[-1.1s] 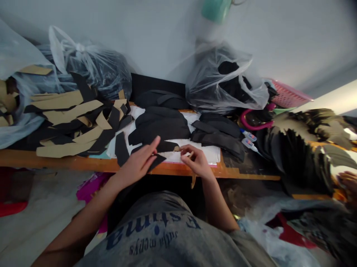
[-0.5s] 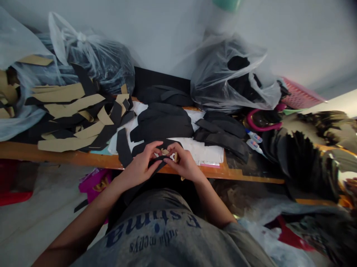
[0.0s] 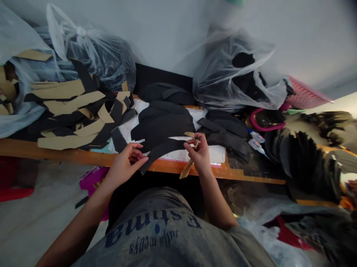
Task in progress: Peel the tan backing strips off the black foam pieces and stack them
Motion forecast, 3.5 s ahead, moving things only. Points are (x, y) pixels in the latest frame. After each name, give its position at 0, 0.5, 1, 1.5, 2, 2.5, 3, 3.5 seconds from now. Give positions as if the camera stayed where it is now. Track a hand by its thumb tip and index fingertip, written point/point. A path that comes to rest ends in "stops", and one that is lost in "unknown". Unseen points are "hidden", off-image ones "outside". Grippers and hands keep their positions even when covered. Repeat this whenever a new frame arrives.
curved black foam strip: (161, 150) (163, 146) (161, 144) (162, 144) (162, 144) (155, 145) (153, 145) (163, 143)
tan backing strip: (188, 166) (185, 166) (180, 165) (181, 165) (192, 167) (184, 168) (180, 169) (158, 174)
black foam strip with angled end: (119, 142) (113, 147) (106, 144) (106, 144) (106, 144) (101, 153) (94, 131) (94, 131)
left hand: (145, 156)/(141, 147) (147, 152)/(145, 154) (142, 145)/(141, 144) (144, 145)/(142, 143) (147, 146)/(142, 143) (129, 157)/(130, 143) (130, 155)/(130, 152) (140, 155)/(141, 157)
right hand: (185, 144)/(193, 138) (186, 142)/(193, 138) (178, 144)/(183, 138) (178, 144)/(181, 137) (180, 143)/(186, 136) (172, 146)/(172, 134) (171, 146)/(171, 138) (141, 156)/(143, 146)

